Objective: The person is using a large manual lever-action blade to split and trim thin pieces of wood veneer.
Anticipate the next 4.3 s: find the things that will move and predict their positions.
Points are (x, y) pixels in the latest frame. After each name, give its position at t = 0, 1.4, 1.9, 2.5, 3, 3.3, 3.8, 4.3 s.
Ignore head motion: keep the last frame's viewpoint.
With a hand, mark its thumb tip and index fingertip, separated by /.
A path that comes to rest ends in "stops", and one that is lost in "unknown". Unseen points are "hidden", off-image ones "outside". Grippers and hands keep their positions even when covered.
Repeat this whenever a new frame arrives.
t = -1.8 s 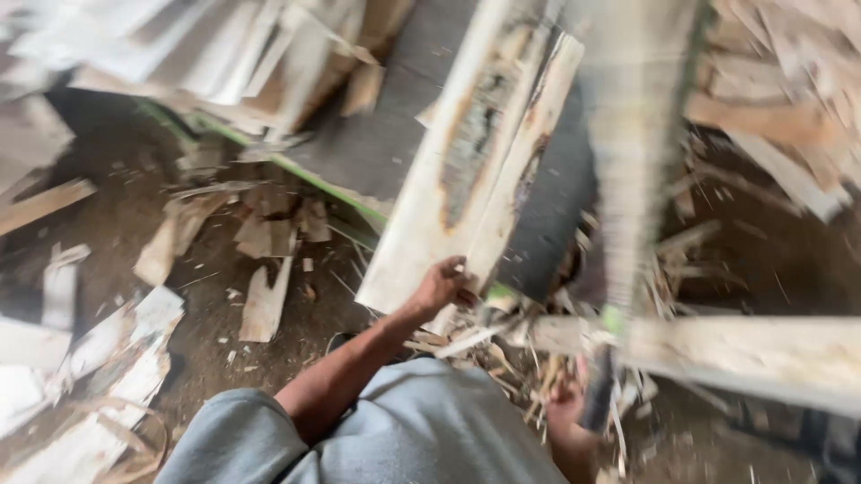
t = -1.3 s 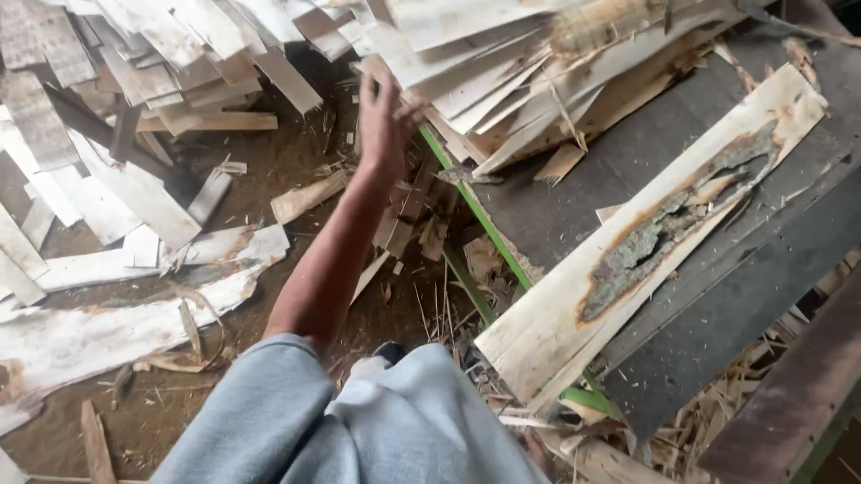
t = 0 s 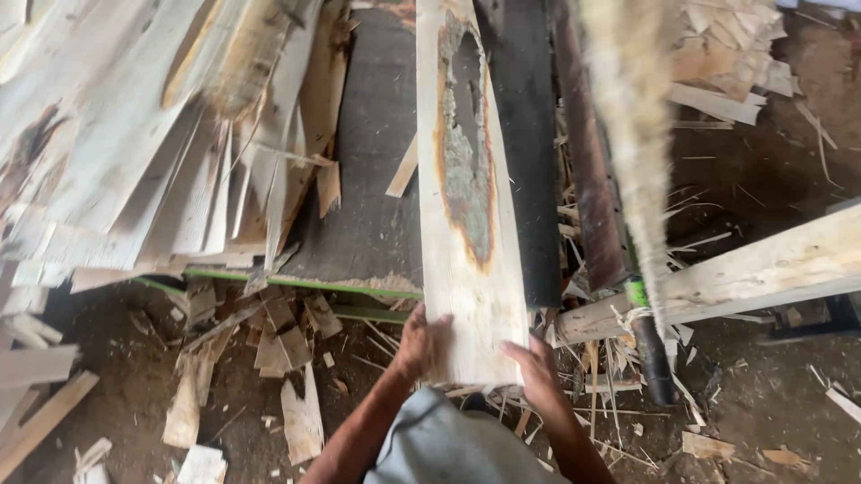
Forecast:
green lever blade with black handle: (599, 175) (616, 169) (613, 162) (568, 169) (562, 186) (548, 209) (576, 185) (603, 169)
veneer sheet with grey bark patch: (467, 188) (539, 213) (546, 201) (522, 197) (517, 195) (515, 200) hidden hidden
left hand: (448, 317)/(449, 301) (508, 364)/(504, 358) (521, 351)/(507, 322) (519, 313)/(507, 282) (512, 279)/(497, 250) (510, 276)/(496, 247) (492, 261)/(489, 251) (474, 270)/(511, 268)
right hand: (502, 345)/(503, 332) (619, 362)/(623, 341) (612, 352)/(617, 334) (590, 348)/(595, 326) (580, 351)/(587, 330) (559, 363)/(564, 347) (575, 358)/(586, 343) (600, 351)/(608, 328)

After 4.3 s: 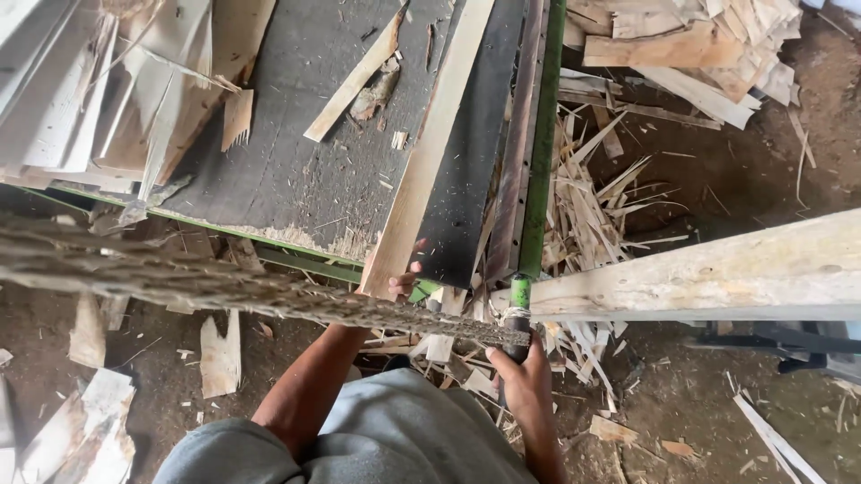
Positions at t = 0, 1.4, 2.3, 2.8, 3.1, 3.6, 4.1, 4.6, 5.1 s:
green lever blade with black handle: (530, 148) hidden (550, 247) stops
long pale veneer strip: (428, 148) outside hidden hidden hidden hidden hidden hidden hidden
left hand: (390, 240)/(429, 245) (1, 297)/outside (310, 289)/(319, 263) (373, 324)/(383, 302) (360, 313)/(372, 290) (369, 299)/(373, 283) (401, 300)/(405, 278) (399, 328)/(400, 285) (407, 331)/(405, 283)
right hand: (492, 349)/(512, 325) (165, 331)/(161, 321) (318, 331)/(326, 322) (400, 404)/(403, 398) (400, 394)/(400, 390) (393, 387)/(399, 383) (425, 426)/(427, 427) (424, 408)/(423, 404) (435, 383)/(434, 377)

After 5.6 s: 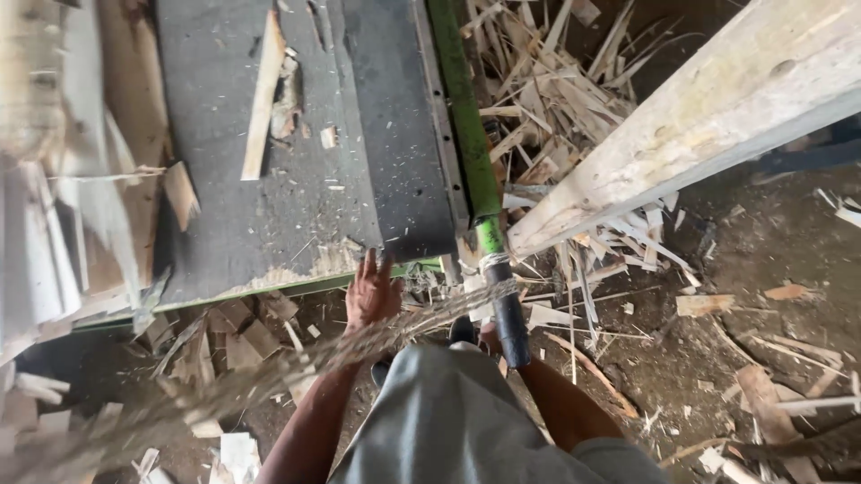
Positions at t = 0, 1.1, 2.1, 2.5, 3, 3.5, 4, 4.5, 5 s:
veneer sheet with grey bark patch: hidden (559, 173) (483, 75) outside outside (270, 189) (345, 164) (247, 136) (290, 116)
left hand: (401, 288)/(392, 256) (410, 250)/(399, 223) (417, 269)/(405, 241) (412, 269)/(396, 240) (166, 63)/(23, 50) outside (84, 155)/(52, 123) (149, 84)/(159, 69) (252, 204)/(261, 214)
right hand: (468, 325)/(466, 317) (456, 301)/(460, 291) (529, 241)/(533, 253) (560, 219)/(569, 226) (503, 200)/(512, 189) (502, 248)/(497, 231) (559, 239)/(556, 214) (356, 175)/(372, 181) (345, 167)/(354, 153)

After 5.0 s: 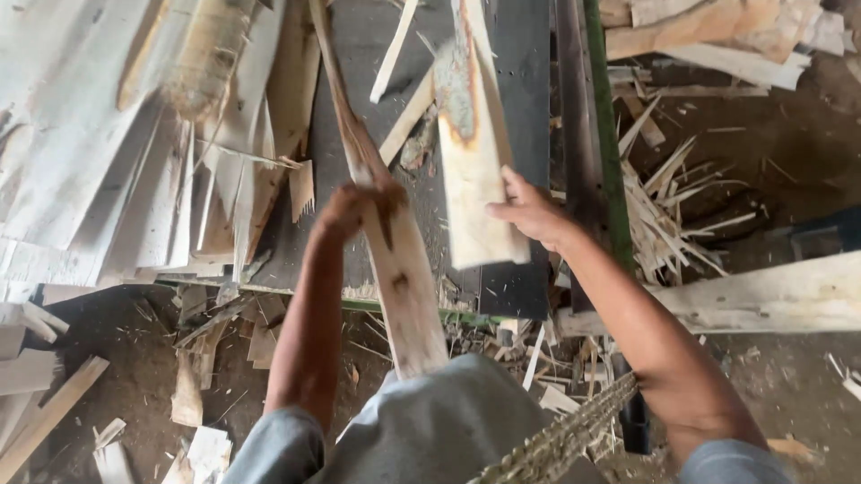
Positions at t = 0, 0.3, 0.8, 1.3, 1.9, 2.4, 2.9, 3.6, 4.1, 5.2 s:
green lever blade with black handle: (595, 155) (595, 155) (595, 191) (604, 196) (577, 204) (555, 211) (586, 201) (570, 214) (576, 215) (546, 151)
veneer piece with small knot: (393, 249) (423, 282) (442, 264) (466, 249) (481, 219) (485, 218) (515, 224) (523, 211) (527, 213) (481, 265)
left hand: (379, 199)/(384, 211) (418, 310)/(421, 306) (416, 272)/(423, 249) (463, 240)/(473, 229) (481, 214)/(477, 204) (484, 213)/(478, 204) (509, 218)/(500, 211) (508, 218)/(504, 202) (512, 216)/(506, 201) (469, 296)/(463, 271)
right hand: (502, 193)/(503, 182) (559, 231)/(555, 204) (631, 348)/(626, 329) (601, 378)/(618, 325) (580, 371)/(609, 324) (559, 370)/(572, 349) (581, 371)/(609, 342) (563, 366)/(583, 330) (573, 361)/(586, 344) (575, 336)/(588, 328)

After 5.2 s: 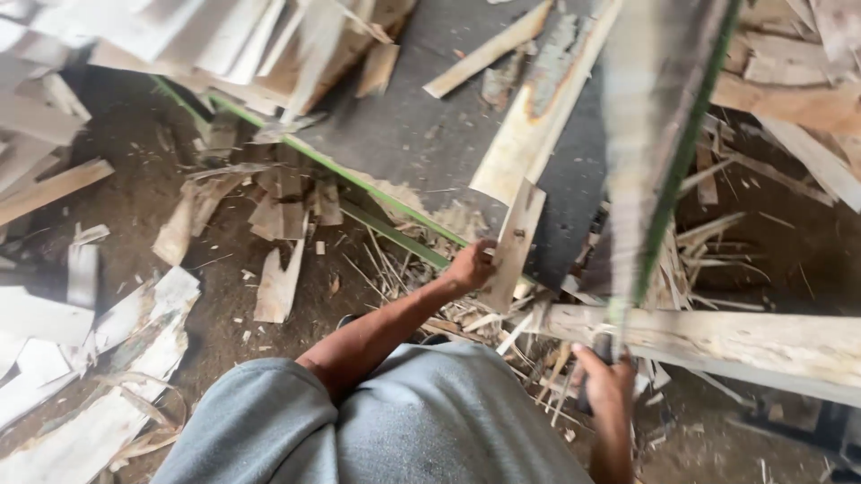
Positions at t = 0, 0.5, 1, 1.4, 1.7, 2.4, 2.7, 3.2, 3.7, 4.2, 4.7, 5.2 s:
green lever blade with black handle: (666, 155) (636, 211) (636, 211) (636, 211) (636, 211) (636, 211) (636, 211) (636, 211) (636, 211) (711, 191) (711, 198) (704, 200)
veneer sheet with grey bark patch: (545, 108) (545, 108) (545, 108) (545, 108) (545, 108) (545, 108) (545, 108) (566, 105) (584, 94) (623, 164) (596, 202) (589, 189)
veneer piece with small knot: (514, 245) (400, 224) (371, 204) (390, 205) (388, 257) hidden hidden hidden hidden hidden hidden hidden
left hand: (489, 267)/(493, 242) (392, 249)/(392, 226) (367, 237)/(364, 215) (383, 243)/(379, 223) (363, 257)/(365, 253) (343, 271)/(341, 263) (361, 244)/(360, 234) (512, 199)/(489, 172) (509, 175)/(482, 144) (523, 232)/(525, 216) (490, 216)/(505, 197) (537, 180)/(555, 169)

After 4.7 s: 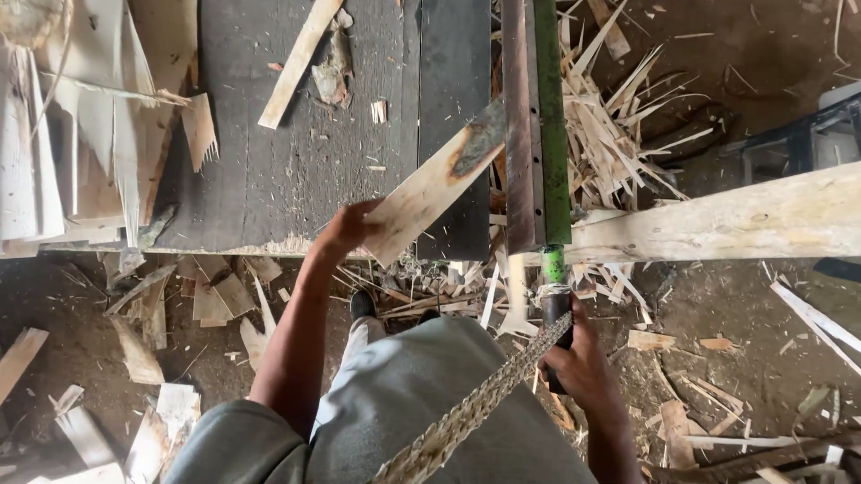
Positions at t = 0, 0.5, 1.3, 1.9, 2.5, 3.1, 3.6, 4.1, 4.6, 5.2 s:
green lever blade with black handle: (535, 128) (531, 133) (520, 138) (536, 155) (516, 131) outside stops
veneer sheet with grey bark patch: (444, 175) (450, 148) (426, 161) (464, 152) (431, 164) (285, 261) outside hidden hidden hidden
left hand: (379, 218)/(384, 189) (411, 150)/(425, 127) (404, 184)/(403, 173) (459, 183)/(458, 178) (431, 204)/(426, 200) (290, 298)/(292, 284) outside outside/(4, 209) outside outside
right hand: (542, 342)/(555, 292) (553, 331)/(569, 289) (518, 322)/(536, 301) (546, 335)/(556, 305) (513, 328)/(522, 298) (546, 276)/(530, 272) (380, 287)/(381, 286) (219, 235)/(219, 228) (19, 202)/(45, 184) outside/(19, 89)

